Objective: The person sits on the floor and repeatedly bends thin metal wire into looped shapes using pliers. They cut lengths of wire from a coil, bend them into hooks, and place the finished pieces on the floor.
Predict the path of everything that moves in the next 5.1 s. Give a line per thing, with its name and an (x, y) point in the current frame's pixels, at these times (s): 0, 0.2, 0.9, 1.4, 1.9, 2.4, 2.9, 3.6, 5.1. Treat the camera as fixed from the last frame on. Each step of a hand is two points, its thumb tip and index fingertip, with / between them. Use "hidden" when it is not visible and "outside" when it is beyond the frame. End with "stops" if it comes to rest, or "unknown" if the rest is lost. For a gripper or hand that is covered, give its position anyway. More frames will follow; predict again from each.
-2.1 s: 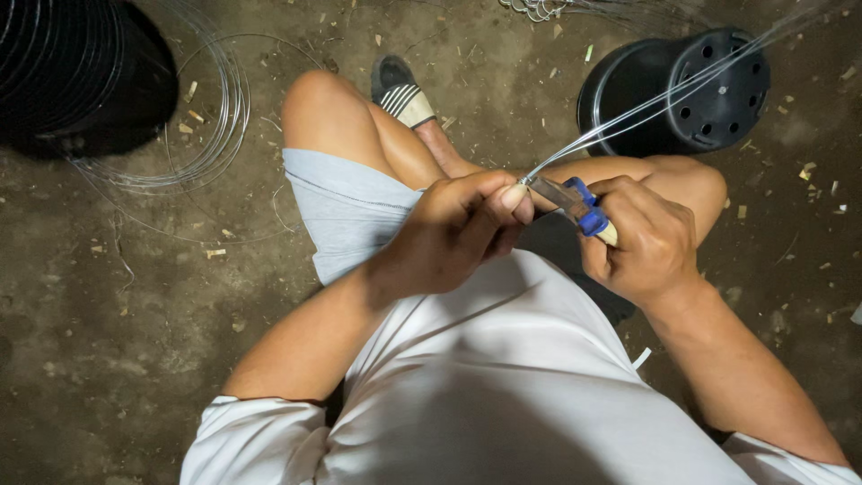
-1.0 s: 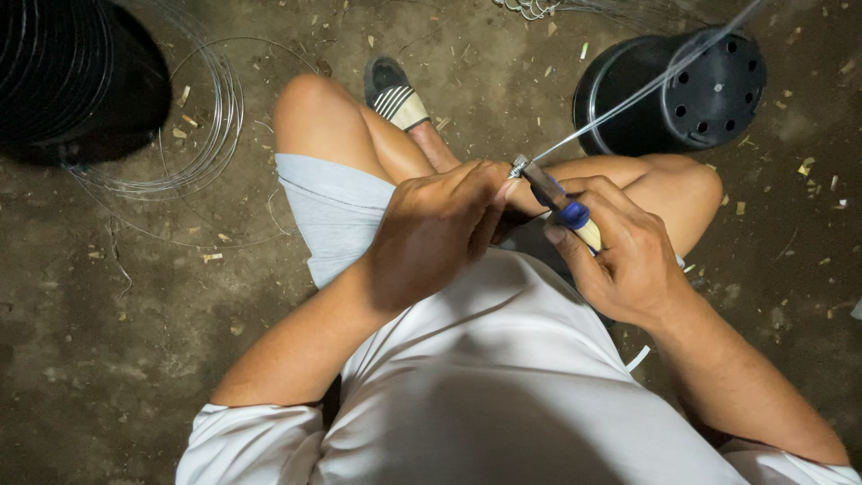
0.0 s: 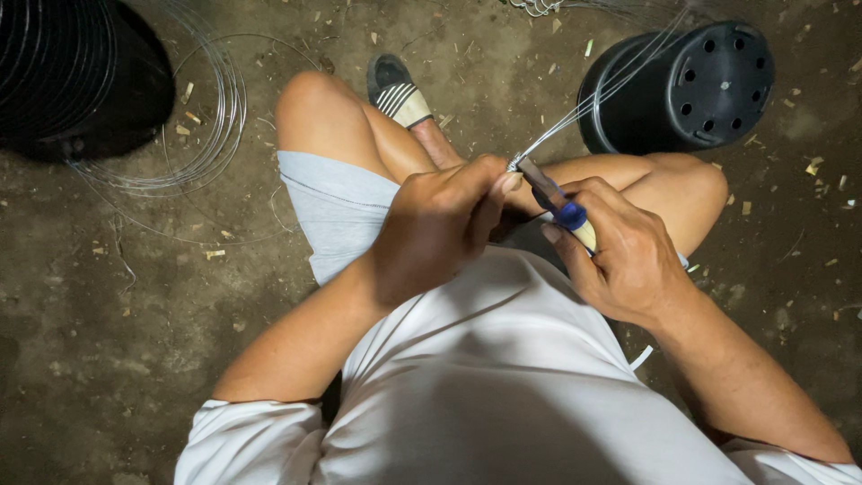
pliers with blue and cream handles: (562, 207) (563, 211) (572, 202) (567, 207) (569, 213) (571, 216) (573, 217) (604, 157) (712, 100)
metal hook with several wire strands: (586, 108) (598, 109) (643, 107) (618, 94) (635, 99) (628, 100) (658, 113) (661, 111) (634, 86)
left hand: (509, 183)/(499, 186) (508, 184)/(507, 209) (511, 174)/(532, 218) (507, 169)/(528, 215) (501, 176)/(522, 219) (508, 180)/(525, 222) (525, 203)/(533, 241) (538, 188)/(572, 196) (508, 169)/(504, 163)
right hand: (551, 232)/(558, 212) (554, 234)/(566, 223) (560, 227)/(554, 203) (548, 229)/(558, 214) (557, 227)/(567, 213) (557, 233)/(564, 219) (564, 213)/(560, 219) (585, 173)/(582, 164) (555, 165)/(543, 151)

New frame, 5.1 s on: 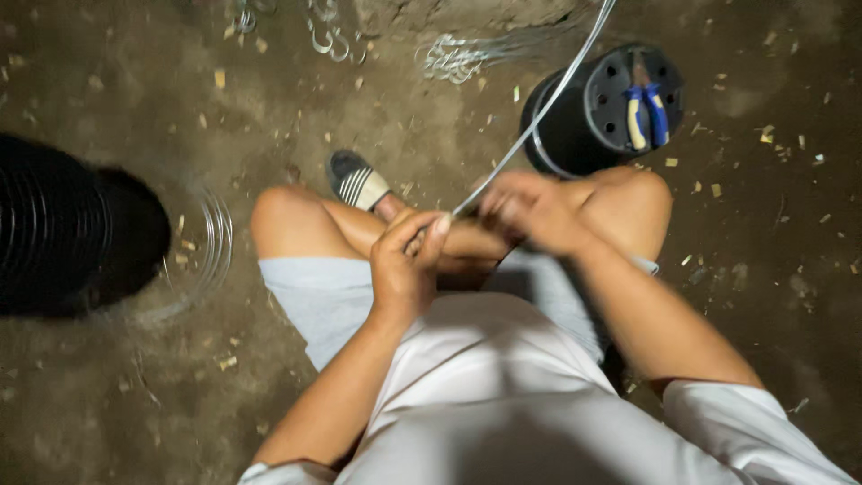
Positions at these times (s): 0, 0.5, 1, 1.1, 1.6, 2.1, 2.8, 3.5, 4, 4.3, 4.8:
metal hook with several wire strands: (532, 128) (524, 162) (518, 155) (527, 150) (509, 155) (483, 176) (339, 205) outside hidden hidden hidden
left hand: (448, 223)/(445, 218) (448, 226)/(446, 222) (439, 238)/(438, 234) (432, 248)/(429, 241) (387, 286)/(389, 282) (375, 296)/(376, 292) (305, 331)/(324, 329) outside (309, 189)/(285, 170) (275, 288)/(253, 279) (275, 294)/(272, 304)
right hand: (500, 204)/(488, 194) (454, 214)/(441, 207) (532, 138)/(522, 135) (553, 114)/(544, 115) (602, 44)/(598, 43) (602, 34)/(597, 40) (418, 36)/(410, 55) (477, 186)/(478, 177) (462, 200)/(465, 191) (464, 215)/(469, 205) (454, 222)/(460, 210)

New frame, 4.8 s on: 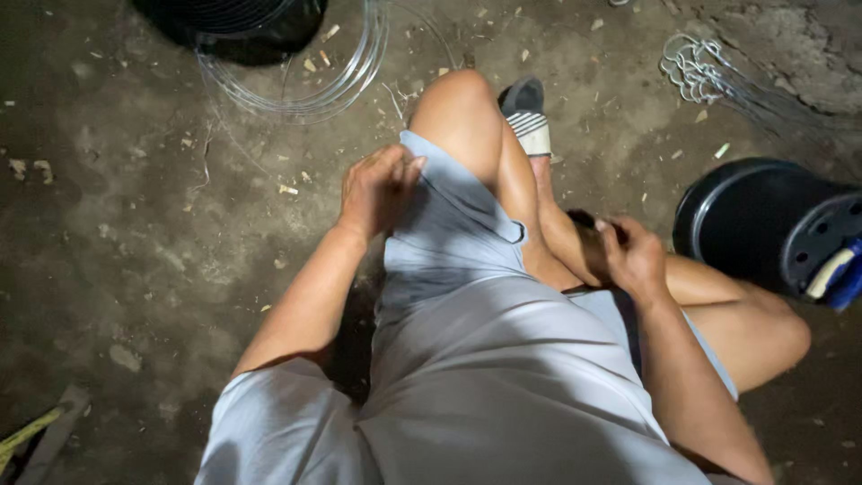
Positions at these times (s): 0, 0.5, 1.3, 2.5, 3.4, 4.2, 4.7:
single length of thin wire: hidden hidden (285, 149) (379, 206) (603, 198) (651, 254) (705, 261)
left hand: (417, 163)/(404, 169) (461, 191)/(449, 191) (415, 154)/(411, 152) (386, 132)/(391, 127) (305, 231)/(301, 228) (642, 278)/(641, 269) (501, 275)/(506, 275)
right hand: (599, 225)/(608, 217) (492, 222)/(485, 202) (573, 247)/(569, 238) (568, 226)/(564, 217) (746, 137)/(724, 135) (697, 211)/(678, 203) (801, 216)/(796, 199)

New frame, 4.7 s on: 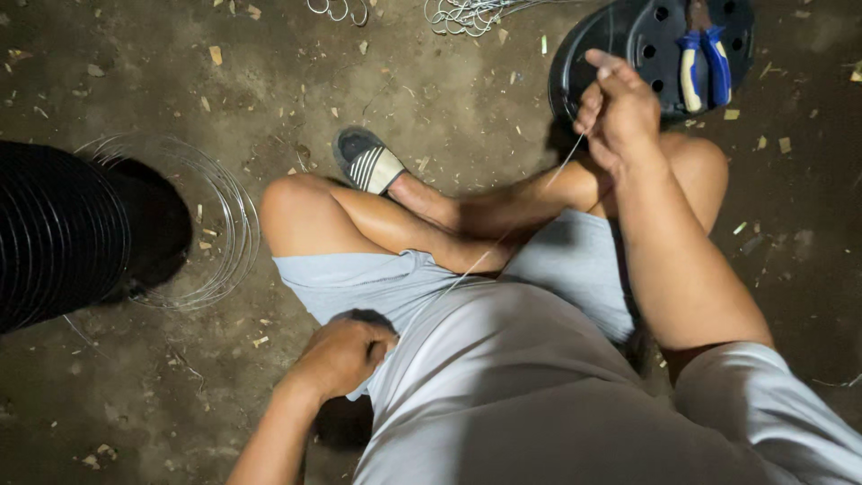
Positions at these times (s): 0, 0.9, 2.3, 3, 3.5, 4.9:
single length of thin wire: (545, 189) (534, 188) (452, 214) (553, 245) (562, 270) (561, 134)
small curved metal hook: hidden (443, 24) (365, 85) (520, 27) (573, 60) (502, 13)
left hand: (389, 347)/(399, 338) (450, 36)/(442, 27) (344, 134)/(326, 90) (500, 156)/(511, 117) (513, 173)/(535, 152) (460, 126)/(456, 100)
right hand: (605, 70)/(591, 58) (537, 125)/(527, 122) (402, 99)/(382, 68) (562, 15)/(555, 39) (619, 65)/(605, 80) (592, 175)/(576, 154)

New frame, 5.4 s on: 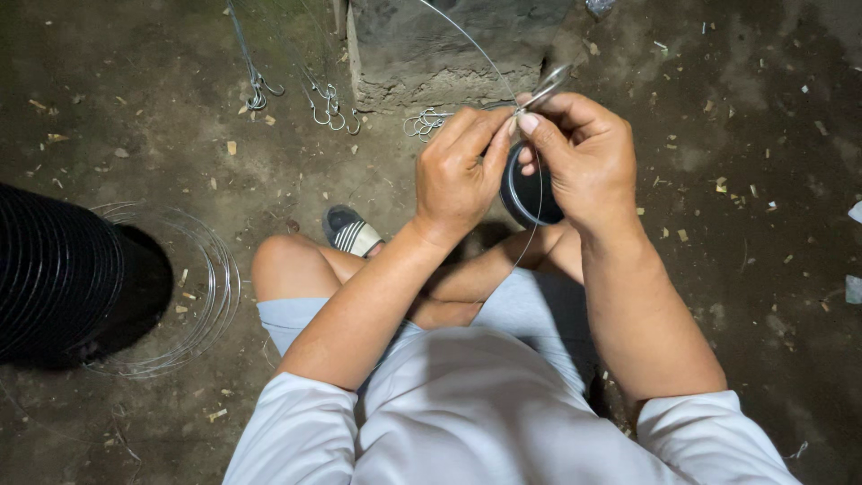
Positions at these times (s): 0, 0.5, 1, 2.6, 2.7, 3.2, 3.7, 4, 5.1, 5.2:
single length of thin wire: (519, 110) (534, 148) (532, 151) (448, 179) (429, 178) (407, 227) (411, 230) (412, 226) (424, 221) (426, 218)
left hand: (509, 125)/(510, 109) (517, 128)/(518, 115) (523, 123)/(529, 122) (432, 196)/(446, 204) (424, 187)/(439, 194) (418, 175)/(430, 179) (380, 252)/(391, 260) (394, 277)/(399, 275) (405, 270)/(410, 268) (406, 267)/(409, 265)
right hand: (526, 119)/(522, 103) (540, 120)/(535, 110) (539, 112)/(538, 106) (557, 85)/(550, 99) (542, 104)/(536, 117) (397, 250)/(397, 255) (407, 240)/(406, 245) (407, 242)/(405, 247) (598, 177)/(625, 151) (608, 177)/(639, 150)

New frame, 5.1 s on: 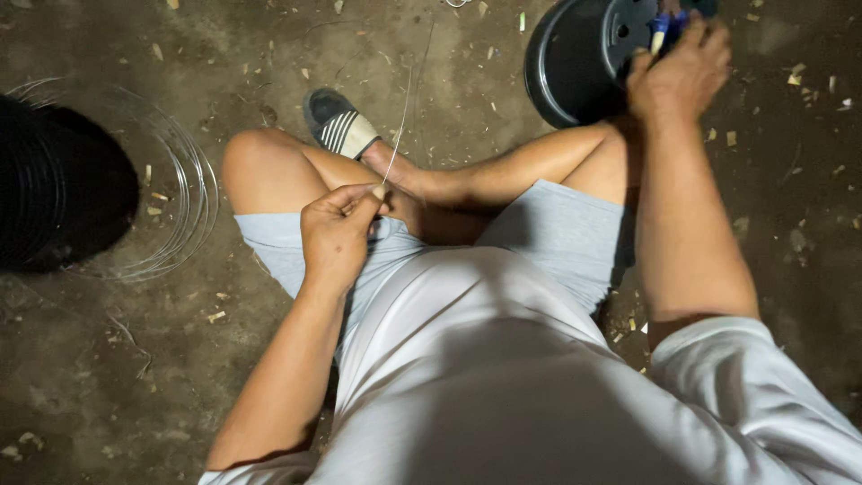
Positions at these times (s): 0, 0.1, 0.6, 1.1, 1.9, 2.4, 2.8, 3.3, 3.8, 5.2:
pliers with blue and cream handles: (665, 30) (669, 24) (578, 52) (362, 225) (344, 230) (384, 226) (422, 215) hidden hidden (474, 77)
single length of thin wire: (401, 128) (404, 124) (384, 131) (357, 149) (365, 152) (375, 160) (381, 200) (358, 200) (352, 197) (331, 176)
left hand: (378, 194)/(385, 189) (379, 191)/(384, 186) (371, 186)/(377, 184) (348, 195)/(359, 200) (355, 201)/(365, 208) (362, 214)/(383, 185) (359, 206)/(372, 184) (367, 214)/(380, 200) (373, 225)/(382, 209) (290, 215)/(285, 200)
right hand: (640, 58)/(687, 20) (652, 58)/(706, 17) (580, 87)/(600, 67) (408, 230)/(408, 225) (394, 229)/(393, 218) (411, 233)/(432, 225) (459, 219)/(454, 205) (631, 40)/(645, 49) unknown

